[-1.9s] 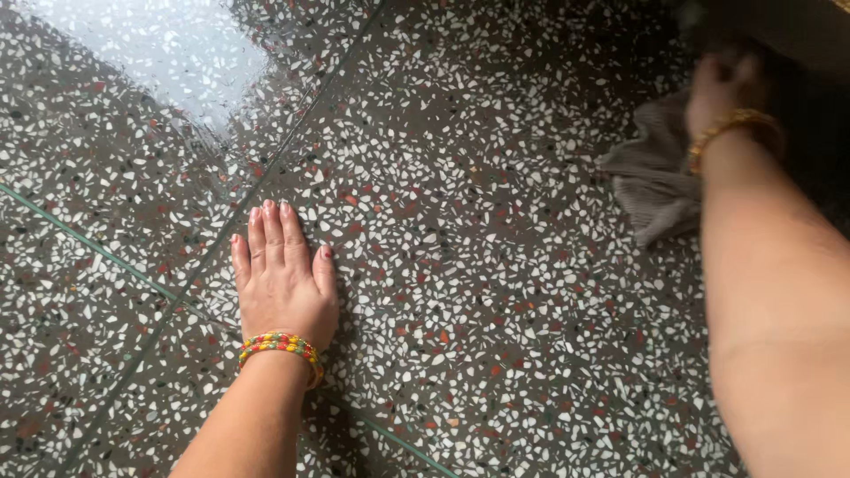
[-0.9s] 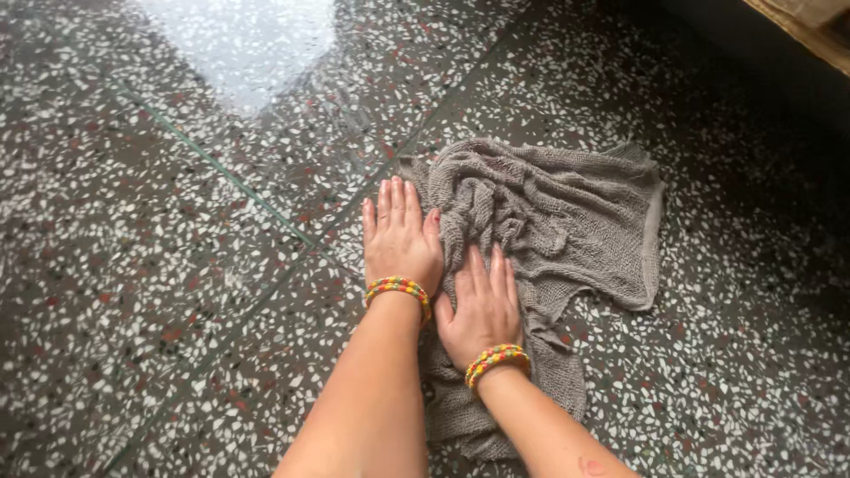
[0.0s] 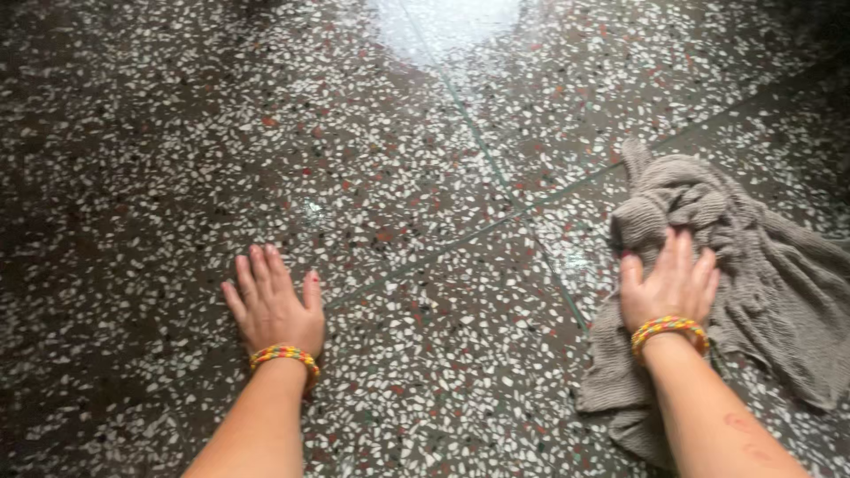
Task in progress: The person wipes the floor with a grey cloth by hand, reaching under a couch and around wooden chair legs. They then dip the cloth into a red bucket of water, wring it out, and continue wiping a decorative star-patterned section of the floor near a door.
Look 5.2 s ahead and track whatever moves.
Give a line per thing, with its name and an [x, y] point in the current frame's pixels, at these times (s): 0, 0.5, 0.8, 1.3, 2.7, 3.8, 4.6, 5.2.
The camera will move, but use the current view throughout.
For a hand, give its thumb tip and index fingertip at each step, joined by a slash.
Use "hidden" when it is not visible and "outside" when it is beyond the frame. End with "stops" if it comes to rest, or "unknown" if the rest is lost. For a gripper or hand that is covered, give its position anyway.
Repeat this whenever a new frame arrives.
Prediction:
grey cleaning cloth: [704, 285] [446, 176] [279, 160] [571, 113] [238, 165] [218, 170] outside [96, 95]
left hand: [312, 275]/[265, 248] [304, 273]/[257, 240] [300, 270]/[257, 250] [295, 274]/[244, 246] [277, 278]/[230, 252] outside outside outside
right hand: [630, 256]/[679, 228] [332, 241]/[346, 199] [310, 218]/[301, 182] [600, 114]/[652, 93] [264, 214]/[265, 179] [193, 179]/[228, 118] outside [72, 90]/[106, 50]

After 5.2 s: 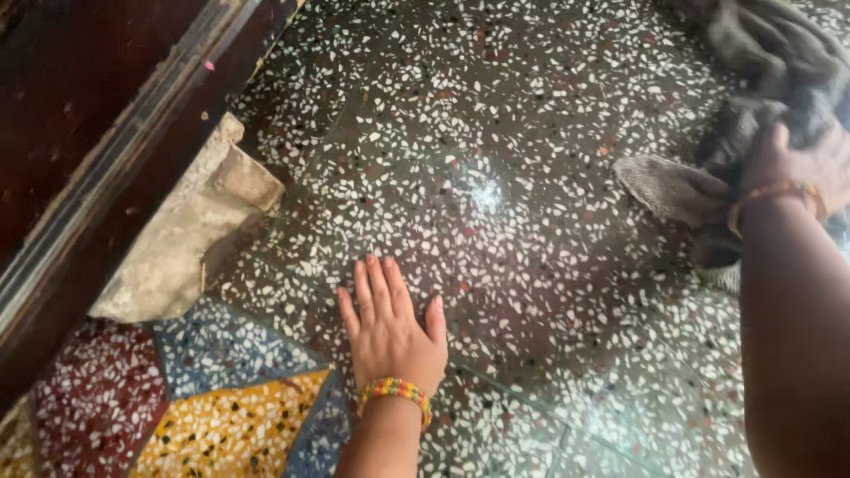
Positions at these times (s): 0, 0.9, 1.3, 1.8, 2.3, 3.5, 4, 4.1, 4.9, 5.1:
grey cleaning cloth: [757, 133] [635, 436] [615, 380] [313, 295] [370, 278] outside outside outside outside [127, 443]
left hand: [436, 301]/[383, 258] [395, 419]/[349, 371] [346, 458]/[281, 420] [345, 454]/[280, 411] [352, 454]/[288, 408] outside outside outside outside outside
right hand: [769, 123]/[832, 118] [534, 466]/[572, 409] [536, 399]/[574, 342] [213, 406]/[200, 335] [366, 296]/[381, 248] outside [334, 471]/[398, 433] [265, 469]/[320, 423] outside [22, 429]/[39, 368]

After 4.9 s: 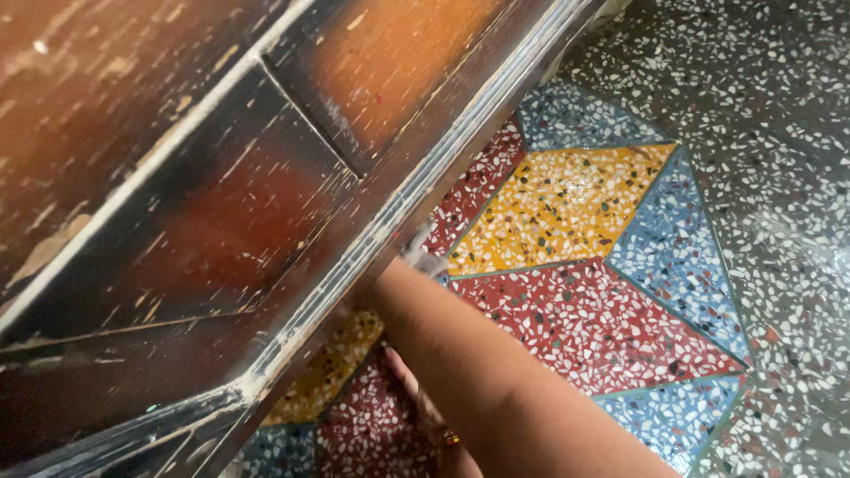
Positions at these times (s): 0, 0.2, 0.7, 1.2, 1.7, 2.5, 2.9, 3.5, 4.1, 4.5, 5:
grey cleaning cloth: [422, 255] [476, 197] [581, 233] [672, 392] [707, 429] [697, 441] [665, 423] outside outside outside outside
left hand: [470, 336]/[423, 308] [473, 337]/[420, 309] [478, 343]/[421, 315] [477, 343]/[419, 315] [493, 391]/[438, 346] outside outside outside outside outside outside
right hand: [356, 249]/[349, 203] [418, 157]/[429, 118] [557, 262]/[587, 212] outside/[695, 427] outside/[704, 436] outside/[692, 417] [580, 426]/[626, 370] outside outside outside outside

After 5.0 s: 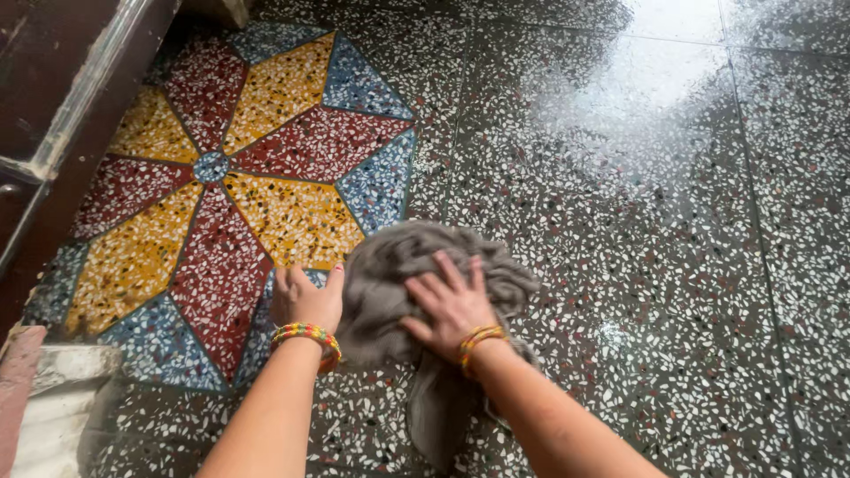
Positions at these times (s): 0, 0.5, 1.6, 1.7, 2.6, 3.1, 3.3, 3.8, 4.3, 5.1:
grey cleaning cloth: [432, 305] [621, 267] [634, 126] [666, 177] [458, 294] [495, 391] [498, 398] [401, 463] outside [584, 386]
left hand: [341, 271]/[297, 265] [396, 262]/[291, 246] [397, 260]/[293, 245] [396, 260]/[294, 244] [395, 265]/[316, 257] [392, 266]/[297, 252] [396, 259]/[296, 248] [378, 269]/[306, 258] [479, 342]/[430, 301] [488, 346]/[439, 304]
right hand: [407, 323]/[414, 279] [582, 227]/[627, 216] [630, 134]/[649, 138] [666, 176]/[686, 185] [395, 406]/[392, 356] outside/[500, 416] [486, 432]/[519, 375] outside outside [540, 399]/[554, 352]

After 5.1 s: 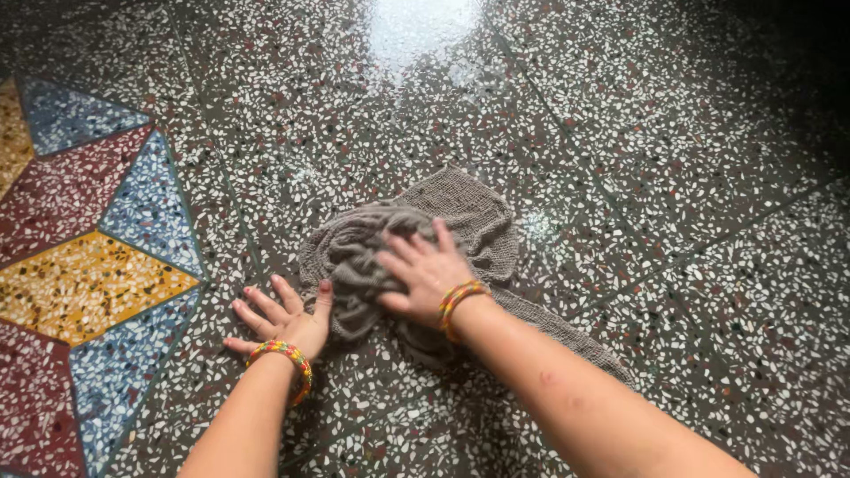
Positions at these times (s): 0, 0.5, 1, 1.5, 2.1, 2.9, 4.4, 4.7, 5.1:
grey cleaning cloth: [418, 266] [665, 269] [650, 364] [537, 332] [785, 393] [501, 255] [500, 425] [569, 384] [716, 330]
left hand: [330, 286]/[274, 278] [362, 310]/[272, 276] [361, 304]/[280, 280] [356, 311]/[296, 287] [386, 306]/[323, 286] [468, 339]/[398, 296] [398, 320]/[351, 294] [410, 326]/[324, 320] [435, 349]/[327, 323]
right hand: [382, 300]/[381, 253] [672, 261]/[719, 252] [538, 381]/[579, 347] [510, 330]/[511, 280] [769, 360]/[811, 379] [491, 250]/[473, 223] outside [656, 377]/[635, 328] [722, 321]/[761, 322]

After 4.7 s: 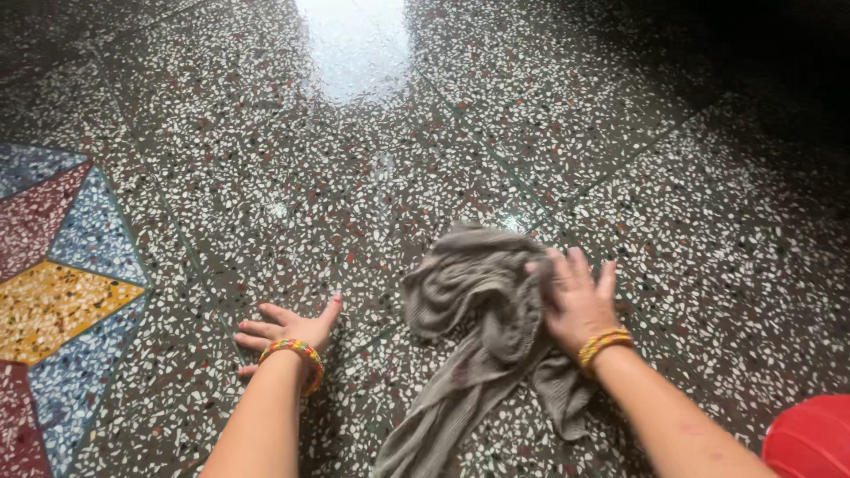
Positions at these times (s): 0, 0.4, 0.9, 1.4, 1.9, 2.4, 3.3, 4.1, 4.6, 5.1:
grey cleaning cloth: [485, 325] [600, 255] [313, 218] [441, 154] [509, 127] [285, 274] [361, 255] outside outside [620, 321]
left hand: [335, 296]/[258, 305] [358, 311]/[257, 304] [356, 316]/[260, 302] [358, 314]/[258, 305] [356, 311]/[255, 302] [296, 349]/[233, 332] outside outside outside outside/[261, 467]
right hand: [556, 304]/[530, 264] [599, 245]/[635, 241] [291, 300]/[274, 260] [477, 134]/[482, 118] [476, 119]/[507, 112] [294, 356]/[275, 316] [356, 230]/[358, 191] outside outside [618, 351]/[644, 333]

